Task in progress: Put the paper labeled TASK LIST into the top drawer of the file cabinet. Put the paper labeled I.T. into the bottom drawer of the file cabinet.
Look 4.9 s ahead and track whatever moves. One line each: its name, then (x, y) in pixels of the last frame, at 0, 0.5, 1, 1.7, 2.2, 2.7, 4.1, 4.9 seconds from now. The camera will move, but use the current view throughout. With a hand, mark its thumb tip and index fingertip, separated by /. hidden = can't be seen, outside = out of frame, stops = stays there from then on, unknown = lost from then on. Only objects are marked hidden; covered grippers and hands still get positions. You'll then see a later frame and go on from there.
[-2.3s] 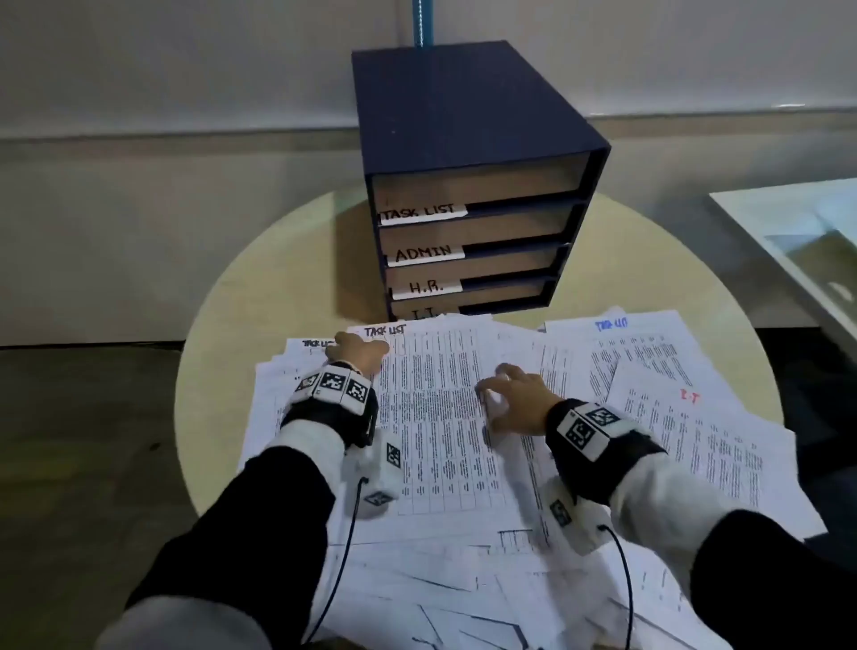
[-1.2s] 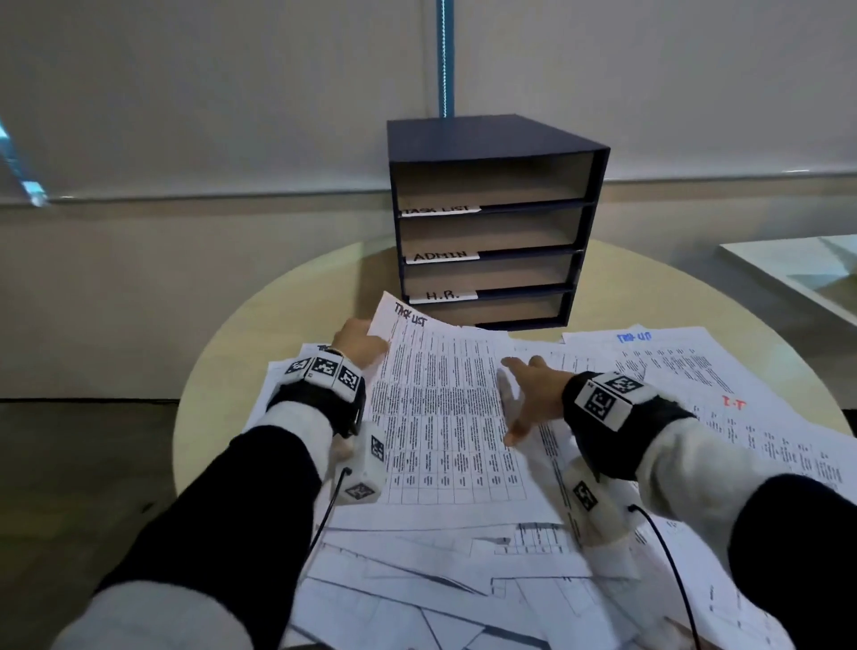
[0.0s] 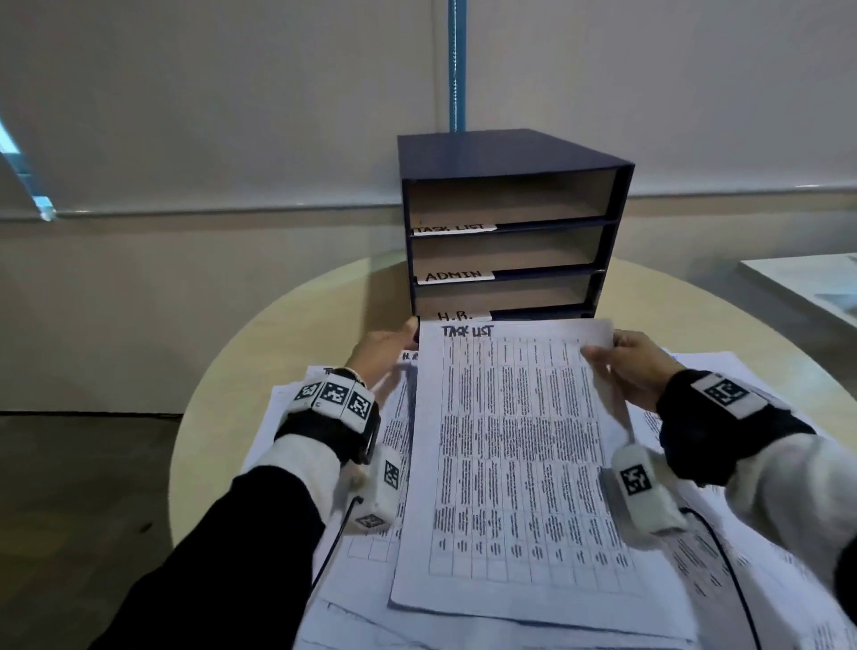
paper labeled TASK LIST: (525, 462) (512, 343) (521, 297) (515, 212) (517, 198) (509, 200) (493, 202) (493, 202)
paper labeled H.R.: (399, 462) (399, 462) (399, 462) (399, 462) (399, 462) (399, 462) (449, 460) (552, 549)
left hand: (424, 314)/(419, 340) (443, 279)/(445, 281) (430, 237)/(434, 239) (443, 220)/(451, 220) (475, 205)/(446, 216) (461, 212)/(444, 217) (398, 355)/(384, 343) (422, 377)/(424, 384)
right hand: (584, 351)/(575, 354) (584, 279)/(572, 271) (608, 322)/(579, 305) (584, 218)/(587, 211) (565, 198)/(556, 185) (562, 203)/(558, 193) (505, 458)/(488, 426) (506, 433)/(488, 423)

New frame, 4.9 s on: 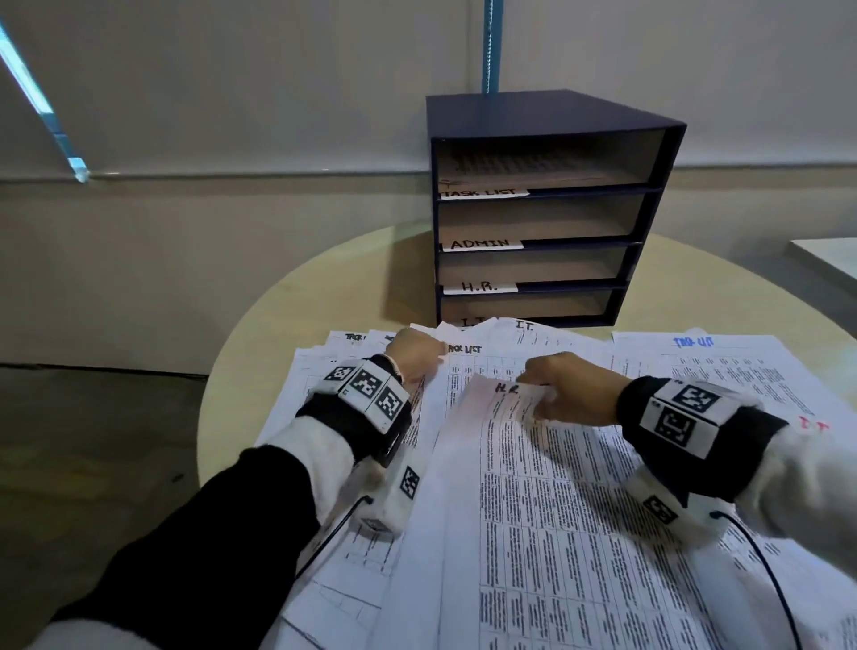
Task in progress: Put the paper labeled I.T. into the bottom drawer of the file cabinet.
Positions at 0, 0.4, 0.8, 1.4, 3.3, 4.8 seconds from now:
paper labeled H.R.: (569, 523) (577, 523) (551, 431) (540, 405) (530, 294) (524, 268)
left hand: (445, 348)/(446, 354) (450, 362)/(433, 356) (494, 310)/(495, 336) (478, 303)/(459, 330) (478, 289)/(485, 291) (494, 294)/(473, 290)
right hand: (528, 406)/(510, 396) (521, 412)/(501, 378) (545, 309)/(529, 306) (597, 327)/(608, 340) (613, 304)/(608, 300) (569, 264)/(572, 260)

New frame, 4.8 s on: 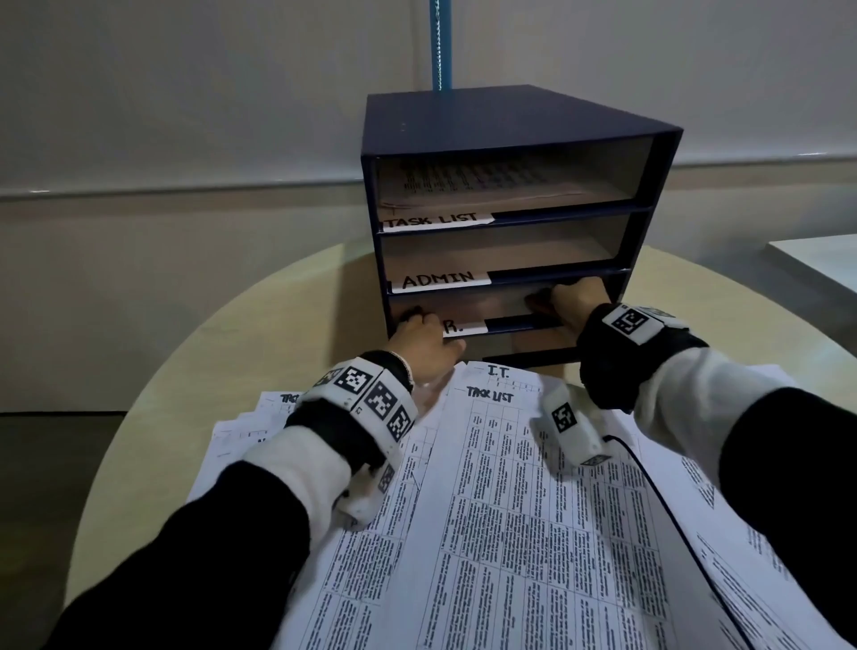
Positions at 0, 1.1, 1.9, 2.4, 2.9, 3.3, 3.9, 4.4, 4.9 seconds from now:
paper labeled H.R.: (493, 303) (523, 335) stops
bunch of papers labeled TASK LIST: (522, 536) (552, 574) (523, 541) (655, 494) (615, 307) (597, 392) (580, 359) (548, 330) (538, 243)
left hand: (459, 337)/(434, 330) (500, 404)/(501, 397) (455, 378)/(461, 383) (598, 302)/(605, 315) (500, 142)/(511, 150) (453, 229)/(401, 208) (449, 255)/(421, 242) (422, 284)/(436, 285) (427, 237)/(448, 246)
right hand: (545, 292)/(548, 289) (547, 497)/(554, 400) (621, 377)/(617, 375) (618, 197)/(616, 204) (708, 98)/(760, 92) (705, 192)/(738, 179) (696, 217)/(719, 193) (644, 312)/(631, 300) (656, 291)/(630, 270)

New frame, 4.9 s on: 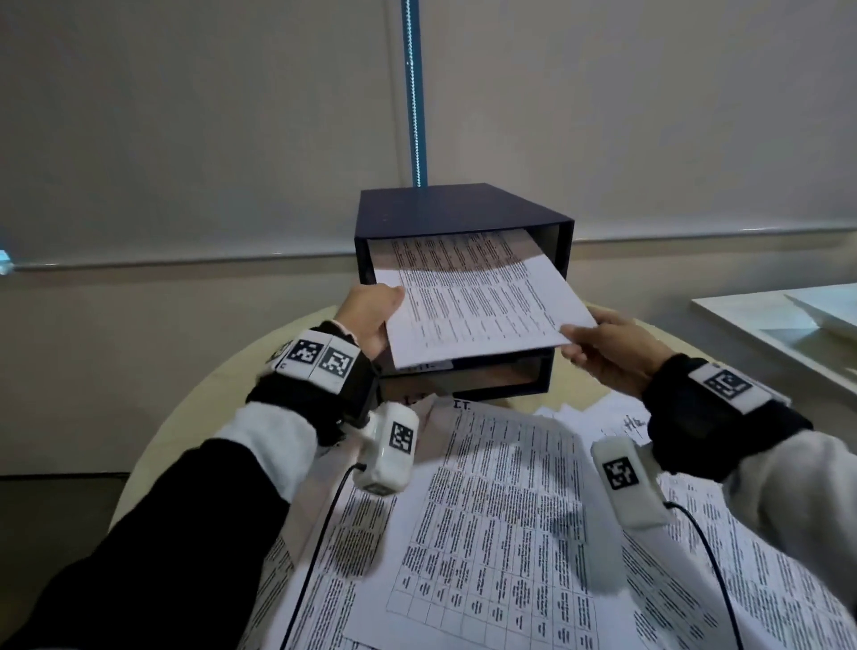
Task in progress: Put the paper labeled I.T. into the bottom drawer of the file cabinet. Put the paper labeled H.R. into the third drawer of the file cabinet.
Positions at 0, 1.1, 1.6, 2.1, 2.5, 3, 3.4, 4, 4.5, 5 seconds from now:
bunch of papers labeled TASK LIST: (475, 295) (448, 255) stops
bunch of papers labeled I.T.: (495, 523) (495, 523) (495, 523) (495, 523) (501, 535) (490, 542) (511, 526) (512, 527) (532, 548) (610, 444)
left hand: (401, 293)/(416, 300) (437, 288)/(404, 277) (448, 288)/(404, 286) (429, 321)/(416, 309) (447, 424)/(424, 419) (449, 422)/(430, 412) (463, 402)/(474, 415) (472, 421)/(468, 423) (498, 418)/(493, 430) (575, 319)/(567, 344)
right hand: (561, 328)/(546, 315) (507, 246)/(505, 239) (492, 263)/(499, 272) (474, 317)/(479, 297) (507, 501)/(494, 472) (477, 509)/(466, 471) (495, 431)/(514, 362) (623, 447)/(608, 422) (681, 456)/(694, 467) (593, 255)/(570, 248)

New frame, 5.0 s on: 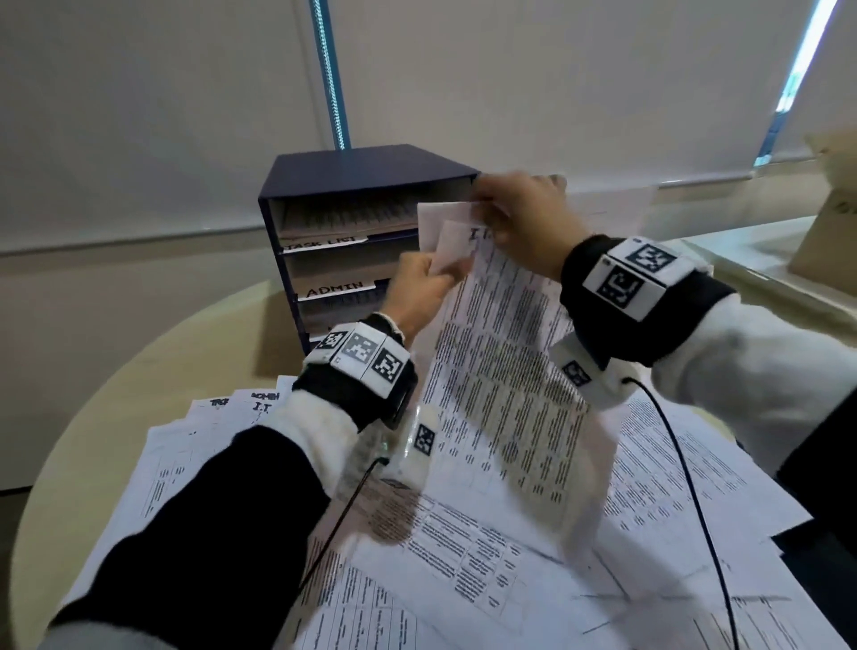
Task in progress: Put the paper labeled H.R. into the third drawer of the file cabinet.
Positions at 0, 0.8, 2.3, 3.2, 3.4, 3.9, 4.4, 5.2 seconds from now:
bunch of papers labeled I.T.: (516, 375) (450, 389) (401, 357) (425, 376) (427, 425) (425, 422) (412, 372) (390, 341)
left hand: (475, 262)/(471, 287) (372, 287)/(395, 289) (317, 266)/(322, 264) (351, 329)/(358, 324) (349, 391)/(357, 389) unknown
right hand: (485, 198)/(467, 194) (406, 267)/(429, 232) (455, 301)/(462, 287) (511, 290)/(510, 265) (498, 363)/(497, 340) (497, 399)/(492, 396) (481, 364)/(477, 359) (435, 335)/(431, 331)

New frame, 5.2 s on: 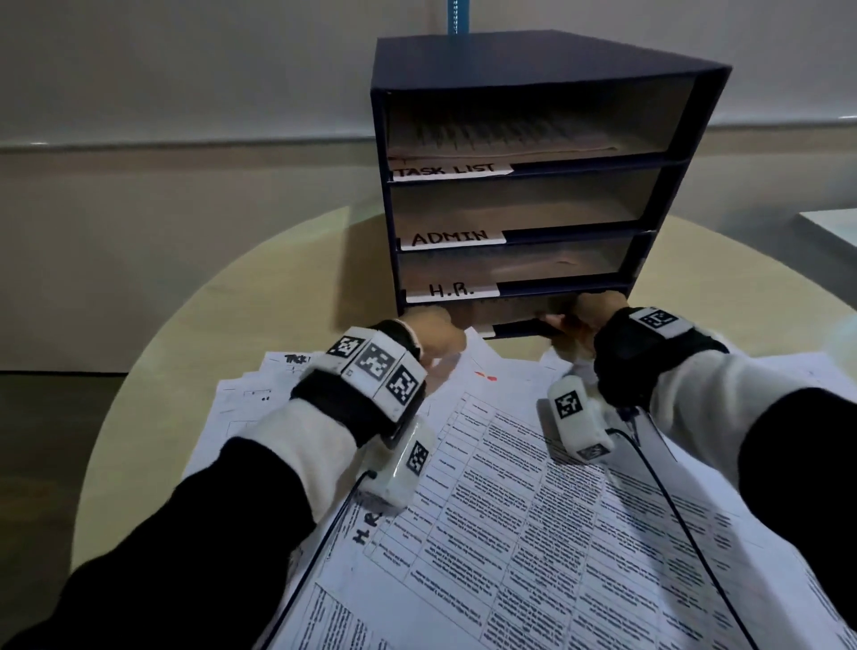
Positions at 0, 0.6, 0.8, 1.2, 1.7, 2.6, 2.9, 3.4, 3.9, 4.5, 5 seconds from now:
paper labeled H.R.: (549, 516) (549, 516) (549, 516) (539, 518) (512, 454) (525, 326) (532, 293) (502, 264) stops
paper labeled I.T. in red: (341, 623) (341, 623) (341, 623) (341, 623) (341, 623) (341, 623) (341, 623) (341, 623) (341, 623) (341, 623) (447, 578)
left hand: (452, 348)/(448, 349) (457, 342)/(447, 330) (444, 342)/(443, 351) (430, 461)/(388, 460) (437, 363)/(442, 362) (436, 331)/(442, 324) (447, 305)/(440, 291) (442, 324)/(451, 285) (460, 312)/(445, 286) (437, 360)/(438, 359) (431, 377)/(430, 384)
right hand: (560, 309)/(555, 303) (561, 318)/(550, 312) (554, 341)/(542, 340) (554, 493)/(547, 397) (589, 406)/(592, 412) (628, 308)/(633, 309) (644, 324)/(629, 302) (584, 258)/(585, 247) (558, 248)/(560, 253) (530, 318)/(529, 328) (518, 424)/(517, 383)

